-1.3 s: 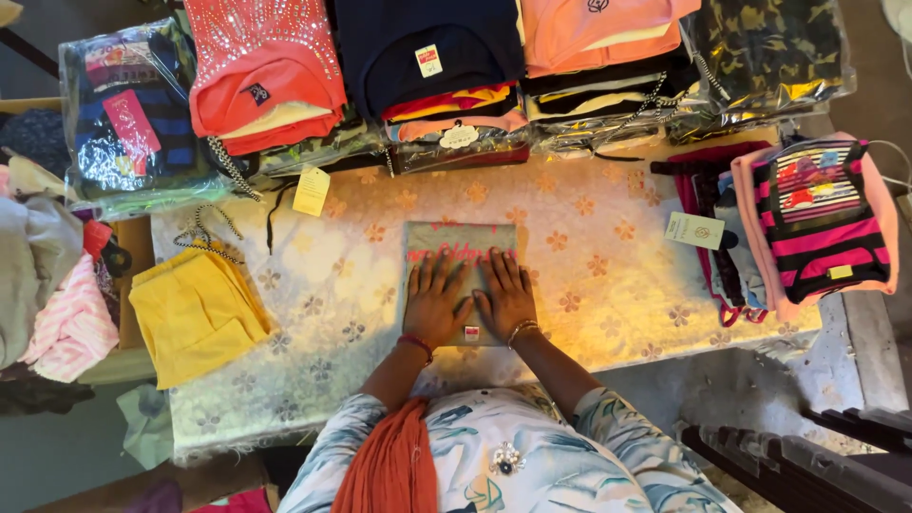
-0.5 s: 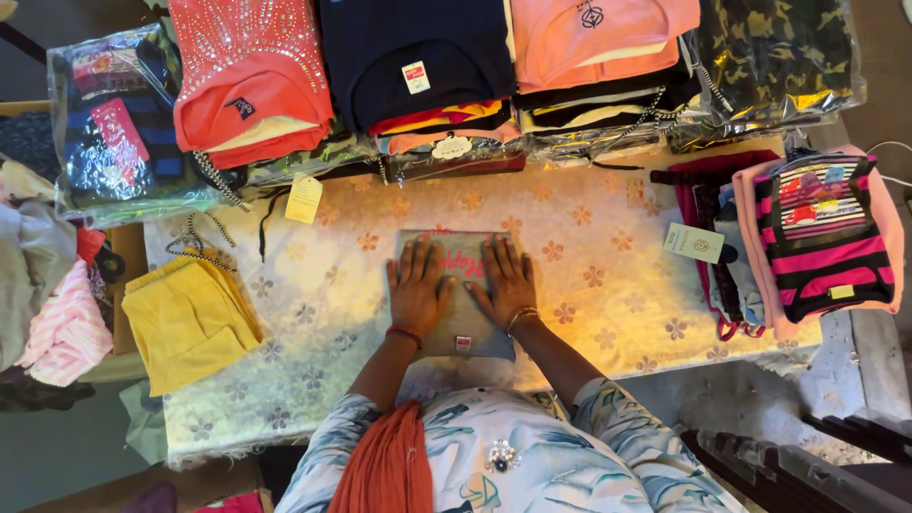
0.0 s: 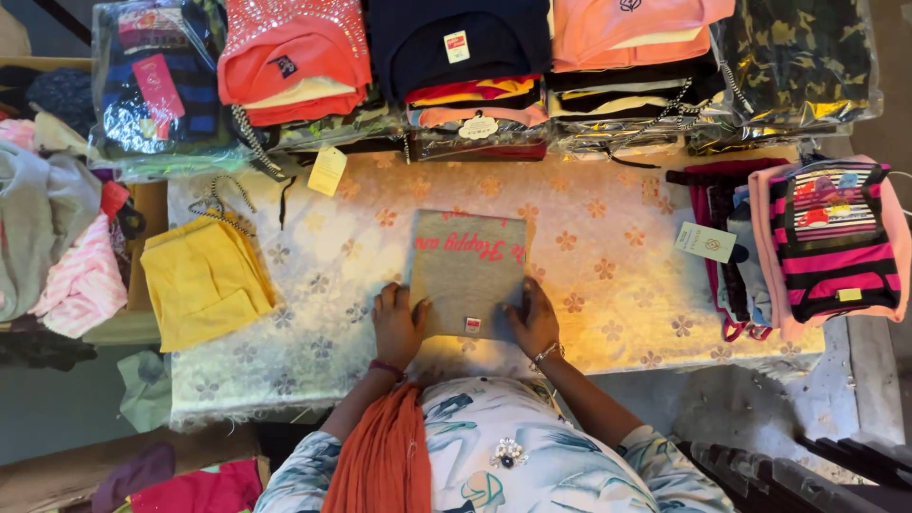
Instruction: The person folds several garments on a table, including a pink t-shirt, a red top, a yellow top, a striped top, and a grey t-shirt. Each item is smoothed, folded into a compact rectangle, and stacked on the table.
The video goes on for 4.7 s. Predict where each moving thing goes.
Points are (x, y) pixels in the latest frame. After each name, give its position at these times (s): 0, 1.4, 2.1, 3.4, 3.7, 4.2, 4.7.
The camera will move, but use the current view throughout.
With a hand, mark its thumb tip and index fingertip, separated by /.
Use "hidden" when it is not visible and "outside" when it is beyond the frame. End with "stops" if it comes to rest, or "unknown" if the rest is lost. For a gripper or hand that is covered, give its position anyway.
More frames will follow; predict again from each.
grey t-shirt with pink lettering: (467, 274) (476, 269) (514, 265) stops
folded yellow drawstring garment: (207, 281) (207, 281) (207, 281) (207, 281) (207, 281) (196, 301) (396, 286)
left hand: (425, 303)/(404, 287) (438, 267)/(434, 262) (503, 258)/(506, 243) (403, 283)/(385, 238) (302, 286)/(249, 272) (251, 314)/(221, 300) (358, 338)/(381, 304)
right hand: (507, 309)/(526, 278) (490, 291)/(485, 280) (536, 258)/(508, 256) (605, 277)/(634, 227) (648, 277)/(677, 262) (620, 279)/(632, 261) (520, 283)/(472, 284)

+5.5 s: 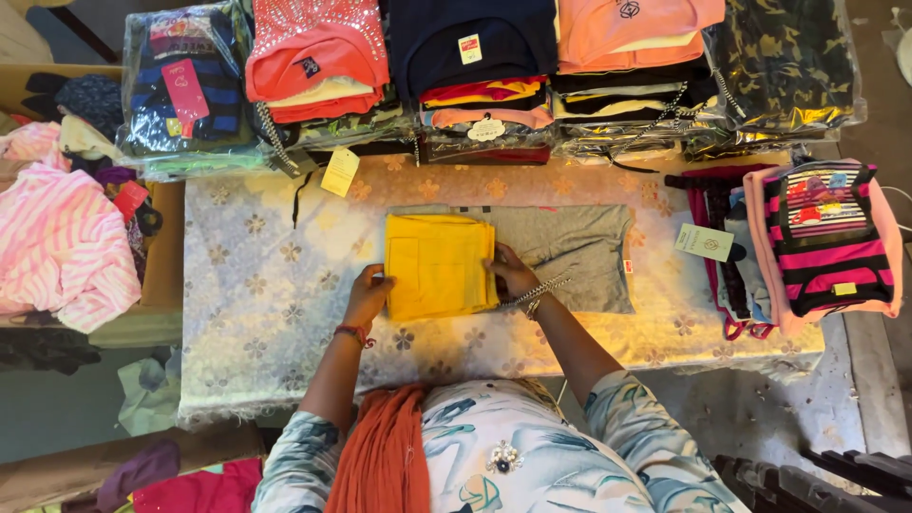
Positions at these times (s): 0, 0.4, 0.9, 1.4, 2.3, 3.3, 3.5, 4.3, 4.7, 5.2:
grey t-shirt with pink lettering: (516, 254) (516, 254) (516, 254) (516, 254) (520, 255) (448, 249) (444, 248) (482, 236) (482, 249) (484, 257)
left hand: (393, 277)/(393, 267) (401, 271)/(395, 254) (397, 273)/(380, 243) (398, 282)/(384, 248) (442, 281)/(438, 261) (409, 239)/(405, 220) (402, 242)/(393, 217) (437, 280)/(430, 240) (419, 235)/(405, 213) (417, 229)/(408, 230)
right hand: (483, 266)/(482, 249) (493, 267)/(501, 234) (516, 279)/(512, 252) (515, 253)/(518, 235) (585, 251)/(594, 238) (513, 282)/(516, 263) (499, 296)/(503, 274) (524, 227)/(535, 197) (505, 295)/(506, 297) (477, 306)/(482, 317)

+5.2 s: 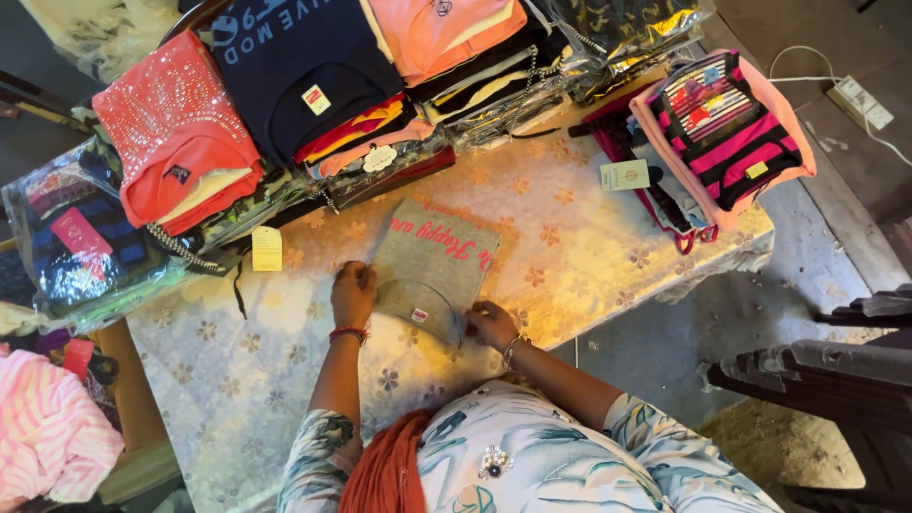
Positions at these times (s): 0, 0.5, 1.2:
left hand: (371, 266)/(364, 269) (393, 295)/(388, 291) (405, 293)/(389, 270)
right hand: (459, 313)/(468, 320) (459, 302)/(470, 292) (471, 265)/(481, 244)

